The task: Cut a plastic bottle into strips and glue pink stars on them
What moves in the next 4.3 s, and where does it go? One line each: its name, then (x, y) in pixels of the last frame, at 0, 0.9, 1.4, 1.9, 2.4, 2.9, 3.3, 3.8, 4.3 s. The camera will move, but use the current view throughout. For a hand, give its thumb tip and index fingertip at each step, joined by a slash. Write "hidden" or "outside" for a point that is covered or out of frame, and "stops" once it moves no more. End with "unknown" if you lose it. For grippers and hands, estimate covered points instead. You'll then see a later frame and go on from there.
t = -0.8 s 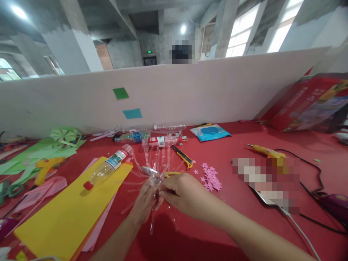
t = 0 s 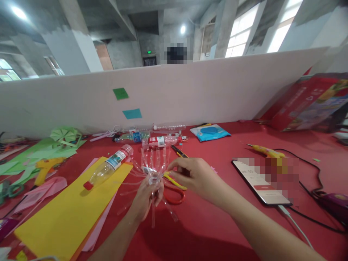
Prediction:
left hand: (161, 181)/(160, 184) (158, 180)/(158, 185) (155, 179)/(154, 180) (157, 180)/(161, 181) (156, 183)/(159, 179) (158, 185)/(157, 187) (157, 185)/(155, 183) (160, 192)/(157, 182) (160, 191)/(159, 181)
right hand: (171, 174)/(169, 177) (168, 184)/(165, 193) (166, 185)/(162, 191) (164, 187)/(158, 190) (170, 171)/(166, 168) (169, 184)/(168, 189) (167, 188)/(168, 196) (177, 188)/(178, 196) (185, 181)/(183, 185)

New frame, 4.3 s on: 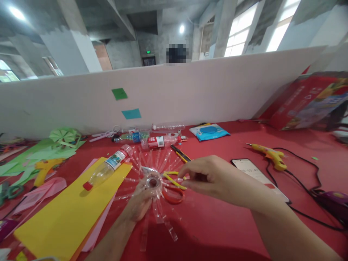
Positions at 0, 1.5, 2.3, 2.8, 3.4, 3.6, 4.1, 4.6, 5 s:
left hand: (160, 191)/(158, 180) (151, 190)/(156, 185) (157, 179)/(165, 184) (156, 177)/(158, 183) (151, 177)/(154, 182) (150, 178)/(158, 180) (151, 183)/(159, 179) (160, 187)/(160, 176) (162, 185)/(161, 174)
right hand: (184, 180)/(182, 184) (167, 179)/(166, 179) (166, 174)/(171, 176) (165, 181)/(162, 188) (165, 189)/(164, 191) (177, 172)/(175, 177) (181, 174)/(178, 182) (188, 161)/(185, 168) (193, 160)/(190, 162)

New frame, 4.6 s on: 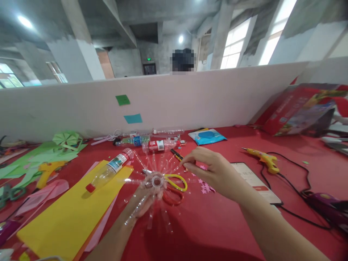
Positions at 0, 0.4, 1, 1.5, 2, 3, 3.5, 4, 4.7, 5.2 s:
left hand: (161, 188)/(161, 177) (163, 186)/(162, 176) (158, 182)/(160, 173) (161, 182)/(163, 177) (163, 184)/(165, 177) (163, 185)/(167, 179) (162, 187)/(162, 191) (162, 187)/(162, 189) (162, 185)/(162, 185) (161, 183)/(161, 183)
right hand: (187, 162)/(185, 169) (192, 162)/(189, 164) (178, 160)/(175, 162) (175, 165)/(173, 170) (169, 179)/(167, 181) (181, 161)/(180, 165) (171, 174)/(162, 168) (167, 174)/(163, 171) stops

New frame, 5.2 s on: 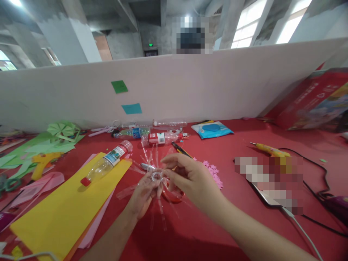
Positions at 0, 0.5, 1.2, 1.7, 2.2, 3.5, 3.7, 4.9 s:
left hand: (160, 180)/(161, 179) (158, 180)/(159, 173) (157, 177)/(156, 169) (158, 178)/(154, 168) (162, 186)/(160, 171) (156, 182)/(161, 175) (155, 184)/(159, 176) (151, 173)/(157, 181)
right hand: (166, 172)/(162, 167) (165, 174)/(159, 172) (168, 173)/(162, 164) (172, 177)/(170, 183) (169, 175)/(165, 182) (179, 159)/(173, 155) (179, 160)/(173, 157) (167, 176)/(165, 178)

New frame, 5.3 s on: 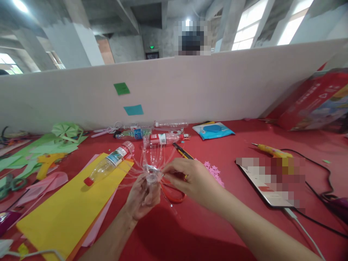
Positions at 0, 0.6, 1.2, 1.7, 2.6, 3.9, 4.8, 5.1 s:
left hand: (152, 173)/(159, 182) (150, 172)/(151, 185) (151, 173)/(151, 186) (154, 174)/(154, 186) (154, 175)/(152, 186) (154, 173)/(151, 186) (151, 173)/(152, 180) (152, 174)/(151, 184)
right hand: (167, 176)/(163, 178) (166, 177)/(160, 180) (181, 162)/(174, 167) (175, 172)/(167, 177) (169, 177)/(161, 167) (169, 178)/(166, 184) (168, 179)/(167, 178) (167, 181)/(164, 187)

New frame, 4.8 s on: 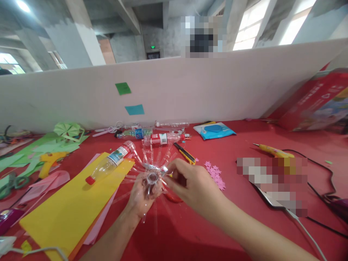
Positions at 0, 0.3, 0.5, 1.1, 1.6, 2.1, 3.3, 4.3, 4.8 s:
clear plastic bottle top cut into strips: (153, 178) (154, 180) (158, 184) (152, 178) (154, 180) (155, 183) (153, 181) (150, 177) (154, 181)
left hand: (152, 172)/(153, 179) (154, 173)/(152, 183) (158, 176)/(153, 188) (151, 174)/(152, 176) (153, 171)/(153, 180) (159, 174)/(158, 183) (157, 172)/(155, 180) (151, 167)/(154, 175) (157, 170)/(157, 181)
right hand: (169, 178)/(169, 177) (168, 180)/(165, 186) (168, 176)/(168, 185) (168, 185)/(165, 186) (166, 186)/(160, 187) (162, 185)/(161, 187) (164, 187)/(159, 188) (176, 179)/(175, 183) (175, 176)/(168, 177)

